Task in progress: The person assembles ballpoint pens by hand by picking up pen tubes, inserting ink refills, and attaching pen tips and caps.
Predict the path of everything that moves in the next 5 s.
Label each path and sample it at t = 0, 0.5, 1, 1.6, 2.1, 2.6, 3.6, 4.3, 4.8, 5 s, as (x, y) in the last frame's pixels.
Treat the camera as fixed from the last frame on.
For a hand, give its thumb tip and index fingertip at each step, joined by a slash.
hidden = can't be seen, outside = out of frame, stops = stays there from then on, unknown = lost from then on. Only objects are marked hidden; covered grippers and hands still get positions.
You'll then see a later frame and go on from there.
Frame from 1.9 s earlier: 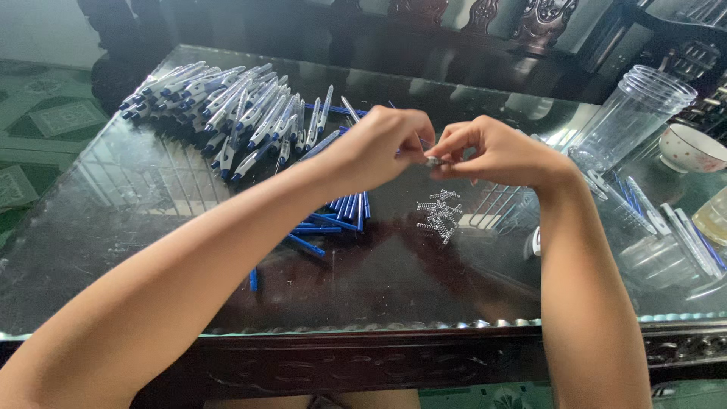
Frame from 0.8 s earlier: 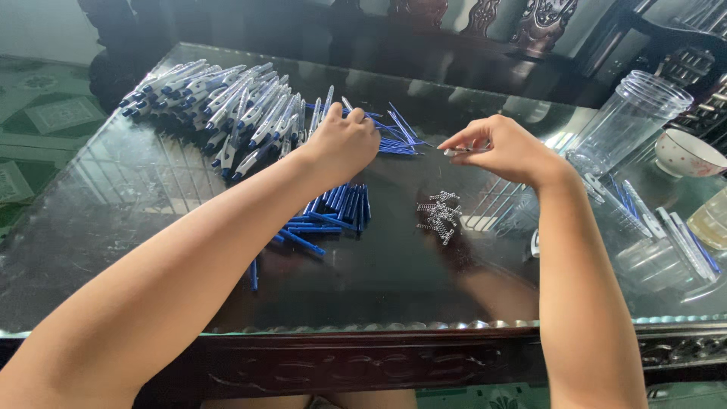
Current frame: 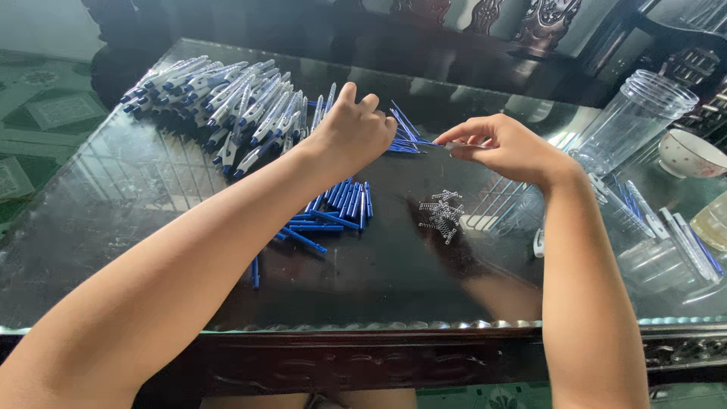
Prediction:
clear pen barrel with white clip: (470, 145) (445, 148) (449, 151) (436, 156) (421, 179) (424, 175) (421, 174) (411, 152) (415, 150) (408, 151)
thin blue ink refill: (413, 143) (413, 147) hidden hidden (376, 181) (379, 176) (380, 173) hidden hidden hidden
blue pen tube: (273, 234) (273, 234) (272, 232) (287, 196) (341, 172) (340, 171) (344, 169) (360, 150) (370, 137) (371, 141)
left hand: (356, 137)/(364, 140) (387, 131)/(388, 138) (256, 243)/(269, 225) (267, 201)/(279, 195) (333, 180)/(342, 175) (328, 178)/(339, 169) (329, 176)/(338, 169) (370, 147)/(354, 144) (363, 132)/(346, 136) (367, 138)/(344, 141)
right hand: (445, 157)/(433, 146) (425, 160)/(416, 148) (434, 156)/(429, 153) (420, 166)/(412, 158) (402, 195)/(386, 185) (407, 189)/(393, 180) (406, 188)/(393, 178) (394, 161)/(375, 143) (405, 169)/(388, 139) (405, 169)/(384, 141)

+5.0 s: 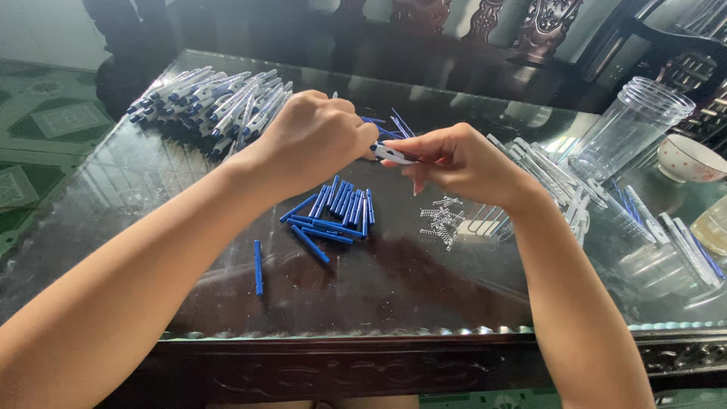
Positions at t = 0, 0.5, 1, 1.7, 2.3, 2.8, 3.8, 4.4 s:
clear pen barrel with white clip: hidden hidden hidden hidden (483, 154) (450, 177) (450, 137) (447, 148)
left hand: (367, 145)/(345, 148) (385, 155)/(367, 164) (382, 152)/(364, 157) (246, 113)/(250, 107) (426, 246)/(424, 229) (398, 165)/(387, 171) (357, 157)/(359, 153) (342, 160)/(357, 163)
right hand: (404, 175)/(383, 148) (419, 172)/(385, 150) (401, 171)/(374, 148) (517, 176)/(523, 164) (492, 168)/(493, 159) (449, 177)/(434, 176) (443, 132)/(431, 119) (434, 144)/(424, 134)

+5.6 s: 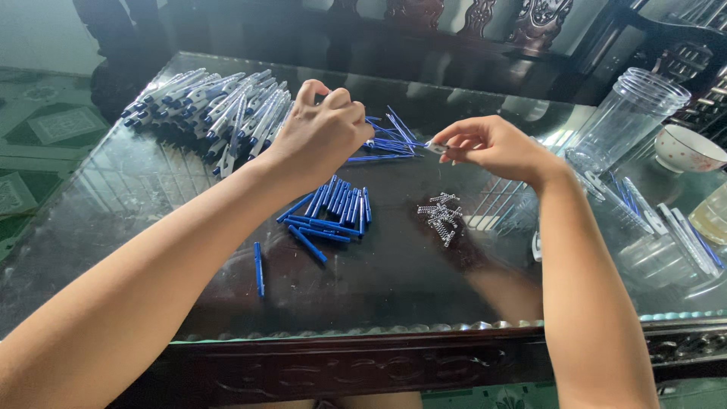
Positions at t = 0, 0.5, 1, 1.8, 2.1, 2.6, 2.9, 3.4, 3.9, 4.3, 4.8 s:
clear pen barrel with white clip: (450, 151) (416, 156) (416, 163) (412, 172) (412, 169) (408, 157) (418, 138) (416, 138) (414, 139) (411, 142) hidden
thin blue ink refill: (400, 142) (384, 149) (382, 157) (369, 171) (375, 165) hidden hidden hidden hidden hidden hidden
blue pen tube: (295, 207) (295, 207) (283, 203) (339, 168) (354, 163) (370, 155) (374, 137) (370, 138) hidden hidden hidden
left hand: (346, 134)/(348, 145) (317, 184)/(303, 173) (291, 203)/(291, 193) (331, 178)/(330, 169) (333, 170)/(332, 163) (357, 155)/(359, 155) (362, 145)/(345, 153) (370, 142)/(355, 138) (373, 146)/(359, 142) (381, 140)/(371, 142) (215, 103)/(212, 103)
right hand: (446, 156)/(429, 141) (425, 160)/(393, 146) (424, 164)/(388, 156) (410, 174)/(373, 165) (416, 173)/(380, 163) (401, 170)/(381, 150) (405, 151)/(399, 121) (399, 149)/(395, 122) (398, 143)/(390, 127) (392, 145)/(379, 129) (546, 172)/(566, 171)

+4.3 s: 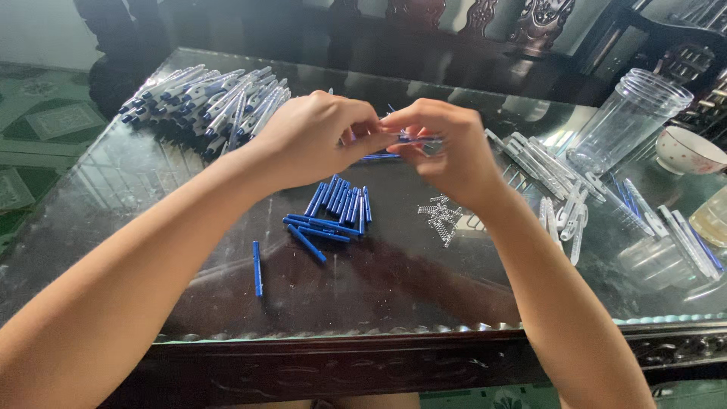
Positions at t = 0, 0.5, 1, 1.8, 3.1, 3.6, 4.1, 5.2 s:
clear pen barrel with white clip: (542, 220) (542, 220) (539, 226) (500, 203) (454, 168) (450, 155) (471, 139) (473, 153)
left hand: (381, 138)/(371, 140) (213, 99)/(211, 98) (294, 111)/(268, 109) (409, 221)/(398, 229) (411, 172)/(414, 172) (410, 135)/(396, 146) (361, 154)/(349, 149) (362, 141)/(351, 141)
right hand: (392, 142)/(379, 126) (547, 172)/(566, 170) (531, 196)/(538, 200) (510, 210)/(509, 203) (454, 183)/(452, 169) (445, 174)/(439, 166) (464, 162)/(447, 156) (466, 166)/(452, 156)

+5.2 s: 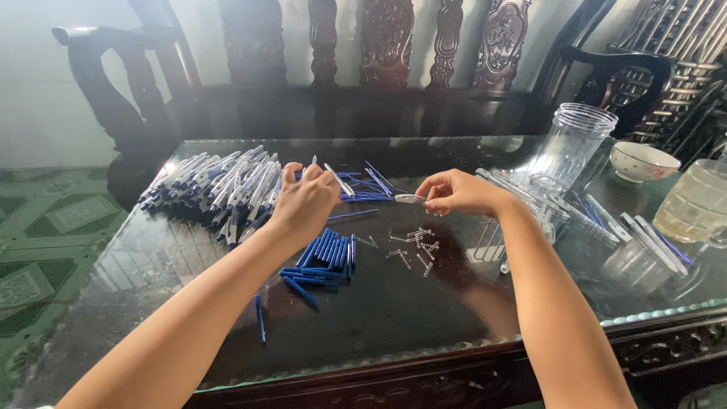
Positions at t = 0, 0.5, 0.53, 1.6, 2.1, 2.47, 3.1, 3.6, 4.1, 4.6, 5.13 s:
clear pen barrel with white clip: (416, 200) (417, 195) (417, 195) (403, 199) (421, 187) (421, 187) (421, 186) (421, 186) (410, 193) (394, 198) (399, 197)
thin blue ink refill: (366, 199) (371, 196) (371, 196) (367, 196) (372, 184) (373, 184) (372, 184) (371, 183) (370, 191) (363, 197) (367, 197)
left hand: (341, 199)/(332, 200) (341, 197)/(335, 198) (342, 197)/(336, 199) (345, 194)/(343, 194) (332, 179)/(329, 185) (338, 184)/(341, 187) (333, 175)/(339, 183) (329, 185)/(329, 188) (322, 191)/(335, 185) (352, 211)/(323, 201) (296, 253)/(285, 248)
right hand: (427, 208)/(416, 201) (428, 205)/(417, 197) (427, 205)/(416, 198) (414, 208)/(401, 200) (433, 194)/(411, 188) (431, 194)/(411, 190) (429, 191)/(409, 188) (430, 192)/(410, 189) (420, 199)/(399, 196) (399, 200)/(374, 198) (398, 201)/(376, 200)

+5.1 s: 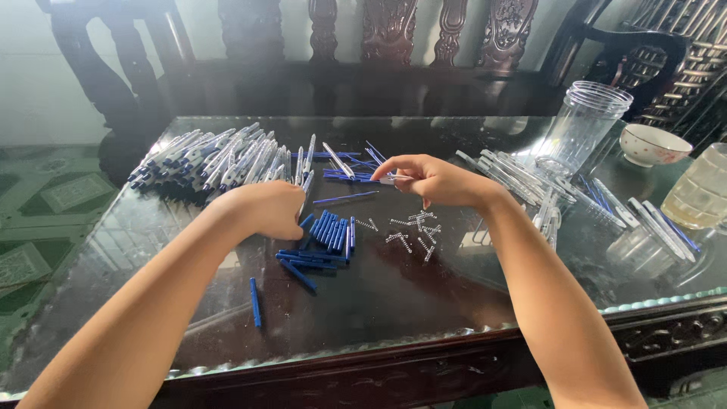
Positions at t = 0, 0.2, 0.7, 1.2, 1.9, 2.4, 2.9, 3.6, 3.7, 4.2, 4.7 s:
clear pen barrel with white clip: (400, 178) (395, 179) (393, 178) (393, 180) (393, 181) (397, 180) (392, 179) (380, 185) (380, 185) (381, 190) (361, 142)
blue pen tube: (306, 222) (315, 208) (337, 188) (339, 190) (338, 190) (346, 186) (359, 180) (349, 183) (348, 183) (352, 189) hidden
left hand: (294, 235)/(282, 231) (303, 227)/(292, 222) (325, 196)/(321, 190) (328, 199)/(323, 194) (326, 198)/(322, 193) (327, 193)/(321, 190) (334, 184)/(335, 193) (349, 184)/(332, 186) (352, 184)/(335, 184) (354, 195)/(343, 193) (314, 147)/(302, 154)
right hand: (399, 182)/(377, 181) (395, 183)/(372, 183) (394, 181)/(366, 179) (392, 183)/(366, 180) (394, 185)/(369, 182) (398, 183)/(375, 180) (389, 187)/(370, 176) (379, 200)/(359, 184) (379, 199)/(362, 186) (382, 207)/(362, 190) (408, 173)/(401, 140)

